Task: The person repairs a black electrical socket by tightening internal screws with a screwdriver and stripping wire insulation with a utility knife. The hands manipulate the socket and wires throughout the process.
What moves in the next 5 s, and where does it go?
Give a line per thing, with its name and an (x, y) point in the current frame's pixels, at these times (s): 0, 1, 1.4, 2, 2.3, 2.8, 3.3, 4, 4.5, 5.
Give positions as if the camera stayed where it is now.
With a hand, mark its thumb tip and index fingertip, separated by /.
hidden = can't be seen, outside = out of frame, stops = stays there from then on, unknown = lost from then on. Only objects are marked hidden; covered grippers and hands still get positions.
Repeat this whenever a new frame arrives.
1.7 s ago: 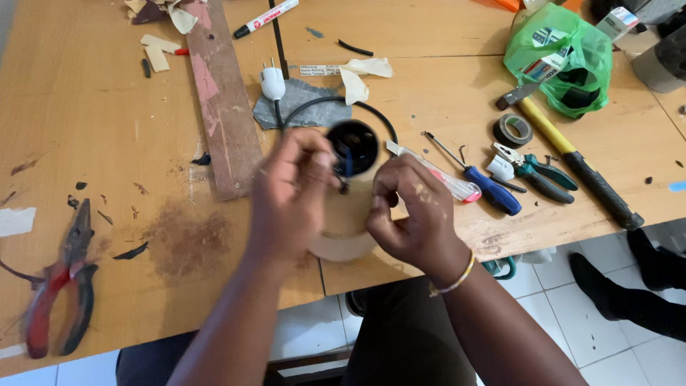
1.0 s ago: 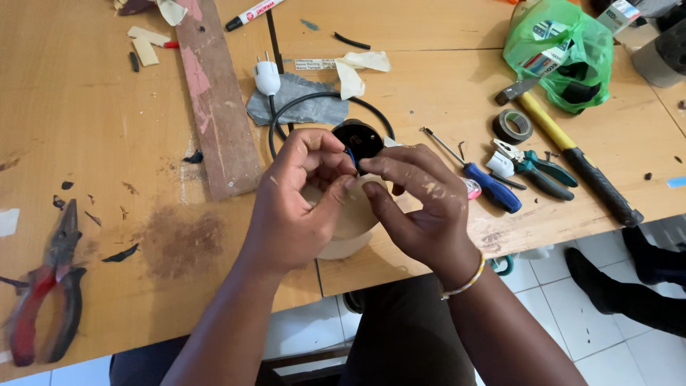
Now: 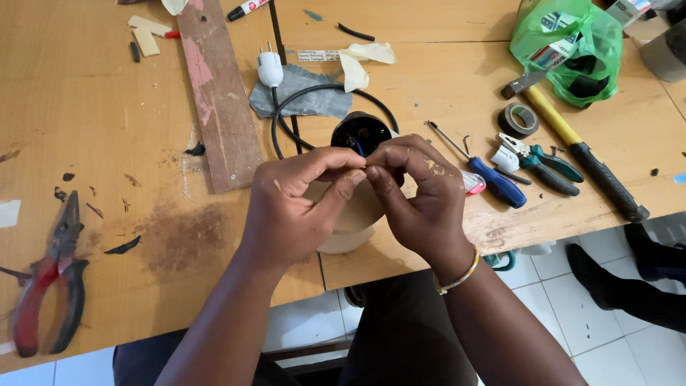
black lamp socket: (360, 135) (360, 135) (361, 140) (349, 136) (348, 135) (347, 135) (346, 134) (344, 136) (347, 132) (353, 133)
left hand: (362, 174)/(362, 166) (353, 154)/(361, 98) (345, 145)/(355, 122) (337, 153)/(345, 114) (335, 156)/(347, 113) (338, 158)/(354, 126) (339, 153)/(356, 124) (338, 156)/(355, 125) (342, 153)/(357, 126) (357, 172)/(365, 124)
right hand: (370, 165)/(369, 169) (380, 171)/(383, 168) (381, 165)/(388, 159) (359, 165)/(364, 154) (361, 159)/(362, 149) (361, 161)/(360, 152) (362, 157)/(361, 153) (358, 157)/(377, 159) (355, 161)/(380, 160) (365, 150)/(370, 148)

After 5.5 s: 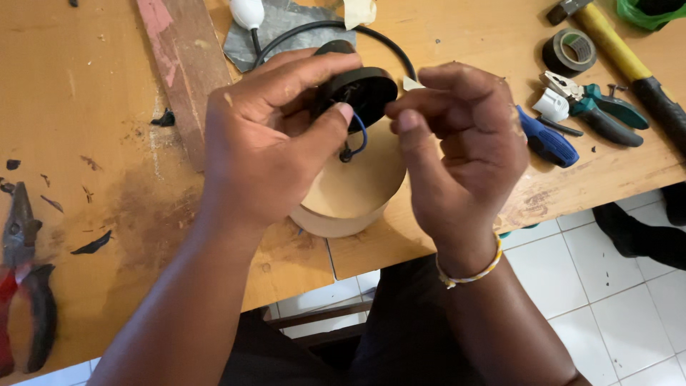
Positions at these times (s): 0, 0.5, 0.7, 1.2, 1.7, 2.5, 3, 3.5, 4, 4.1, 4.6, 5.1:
black lamp socket: (353, 88) (345, 90) (340, 92) (330, 86) (335, 89) (349, 83) (355, 89) (355, 84) (355, 84) (356, 87) (356, 90) (350, 99)
blue-handled screwdriver: (533, 129) (533, 129) (533, 129) (533, 129) (533, 129) (506, 173) (446, 168) (434, 177) (407, 161) (415, 165) (450, 165) (507, 184)
small screw: hidden hidden hidden hidden hidden (439, 103) (367, 82) (354, 77) (323, 53) (338, 57) (379, 70) (455, 101)
left hand: (349, 108)/(357, 61) (337, 100)/(347, 61) (337, 101)/(345, 62) (334, 106)/(334, 66) (336, 116)/(332, 70) (347, 110)/(351, 68) (341, 105)/(353, 63) (339, 102)/(346, 83) (328, 102)/(363, 95) (330, 101)/(361, 98) (336, 102)/(364, 94) (347, 116)/(374, 93)
right hand: (406, 109)/(431, 80) (518, 120)/(528, 119) (535, 133)/(538, 127) (553, 138)/(549, 126) (531, 131)/(545, 107) (522, 214)/(515, 194) (470, 216)/(455, 203) (475, 217)/(442, 212) (459, 198)/(423, 200) (467, 201)/(433, 204) (493, 203)/(464, 200) (535, 219)/(508, 212)

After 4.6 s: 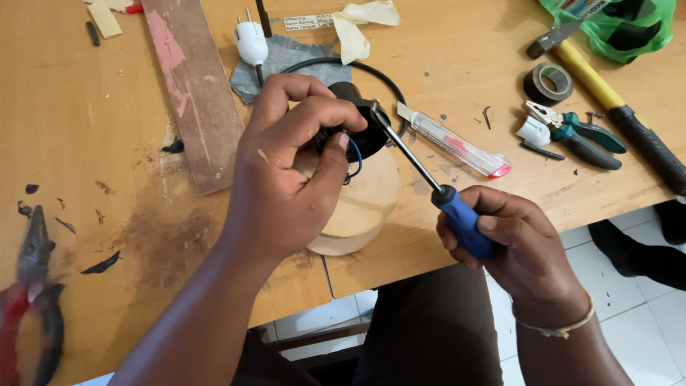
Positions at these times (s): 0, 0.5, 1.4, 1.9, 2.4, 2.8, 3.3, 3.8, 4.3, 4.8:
blue-handled screwdriver: (439, 190) (489, 206) (467, 224) (443, 235) (464, 238) (464, 239) (443, 232) (453, 223) (438, 196) (446, 212)
small screw: (375, 104) (446, 130) (391, 163) (365, 197) (367, 206) (368, 211) (357, 197) (371, 164) (355, 130) (359, 151)
left hand: (337, 135)/(362, 129) (347, 147)/(371, 127) (407, 182)/(395, 133) (363, 206)/(370, 196) (356, 206)/(365, 201) (352, 208)/(367, 203) (327, 192)/(356, 190) (319, 178)/(342, 134) (334, 130)/(356, 88) (359, 144)/(362, 106)
right hand: (482, 223)/(456, 221) (523, 238)/(499, 232) (509, 247)/(481, 241) (491, 255)/(468, 235) (512, 260)/(494, 235) (513, 260)/(495, 239) (484, 252)/(471, 229) (489, 246)/(464, 236) (467, 223)/(464, 202) (475, 238)/(475, 214)

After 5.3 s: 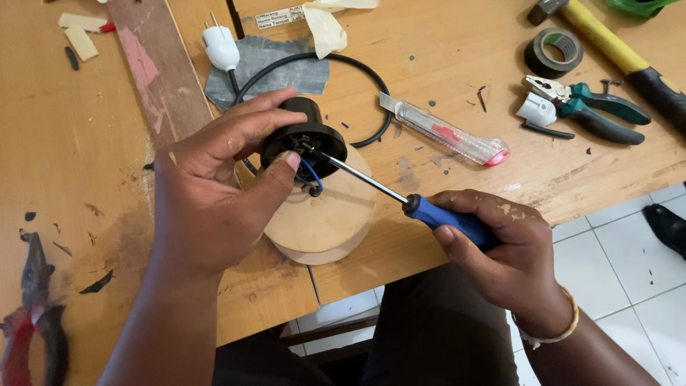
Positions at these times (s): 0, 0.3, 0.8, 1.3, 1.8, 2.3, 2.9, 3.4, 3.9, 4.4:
black lamp socket: (303, 139) (303, 141) (303, 139) (304, 133) (301, 130) (312, 129) (302, 124) stops
left hand: (295, 153)/(300, 117) (294, 156)/(298, 117) (294, 155)/(298, 117) (294, 156)/(304, 120) (294, 155)/(304, 121) (303, 160)/(313, 132) (295, 154)/(299, 125) (292, 154)/(299, 126) (291, 153)/(298, 123) (287, 155)/(300, 130)
right hand: (442, 229)/(440, 202) (437, 227)/(437, 201) (434, 228)/(435, 202) (432, 222)/(423, 208) (410, 242)/(443, 212) (426, 230)/(441, 201) (425, 229)/(431, 213) (413, 231)/(431, 209) (413, 225)/(439, 207) (404, 235)/(430, 209)

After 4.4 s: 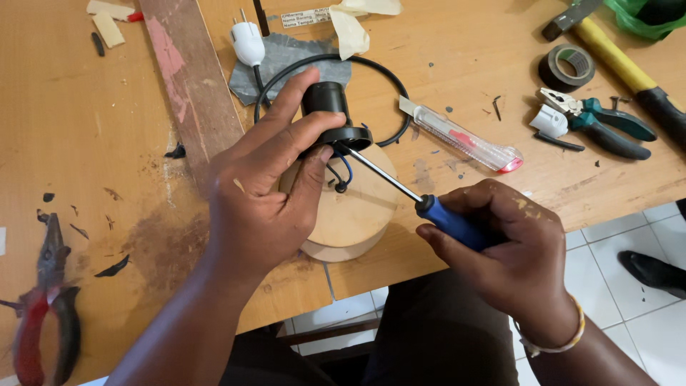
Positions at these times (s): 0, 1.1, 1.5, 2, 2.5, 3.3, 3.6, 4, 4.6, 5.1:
black lamp socket: (331, 117) (335, 115) (337, 115) (332, 114) (328, 111) (320, 111) (315, 111) (309, 107) (305, 106) (300, 103)
blue-handled screwdriver: (423, 203) (432, 196) (428, 203) (426, 196) (423, 198) (435, 192) (429, 189) (422, 185) (428, 176) (423, 176)
left hand: (323, 145)/(339, 122) (325, 142)/(342, 121) (327, 142)/(347, 122) (323, 141)/(345, 122) (319, 140)/(341, 120) (318, 138)/(332, 119) (315, 134)/(325, 111) (310, 130)/(321, 108) (305, 130)/(312, 103) (296, 127)/(309, 104)
right hand: (422, 233)/(450, 208) (441, 211)/(450, 191) (421, 242)/(447, 209) (432, 211)/(440, 206) (418, 233)/(446, 196) (462, 209)/(472, 193) (445, 225)/(492, 173) (457, 227)/(514, 186) (457, 224)/(505, 186) (462, 217)/(494, 183)

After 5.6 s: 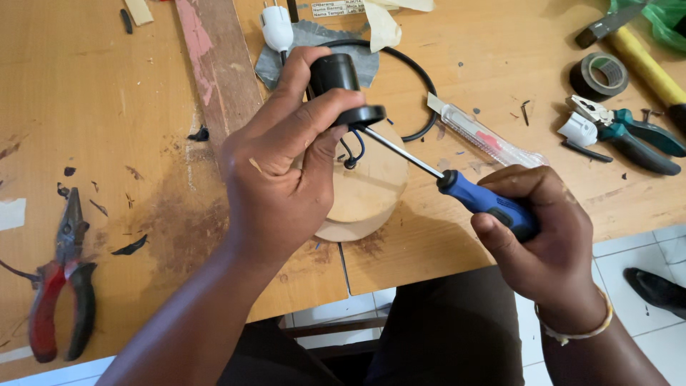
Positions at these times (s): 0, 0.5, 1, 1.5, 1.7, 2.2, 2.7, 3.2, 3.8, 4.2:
left hand: (334, 111)/(359, 101) (342, 119)/(362, 95) (316, 114)/(356, 92) (319, 115)/(353, 97) (317, 116)/(355, 98) (318, 113)/(353, 96) (318, 120)/(359, 104) (327, 132)/(353, 102) (320, 130)/(356, 96) (321, 132)/(360, 105)
right hand: (480, 218)/(498, 196) (466, 226)/(497, 195) (477, 200)/(481, 190) (459, 228)/(492, 187) (470, 209)/(490, 188) (456, 216)/(494, 190) (469, 188)/(466, 209) (457, 213)/(481, 185) (471, 206)/(480, 188) (468, 204)/(464, 197)

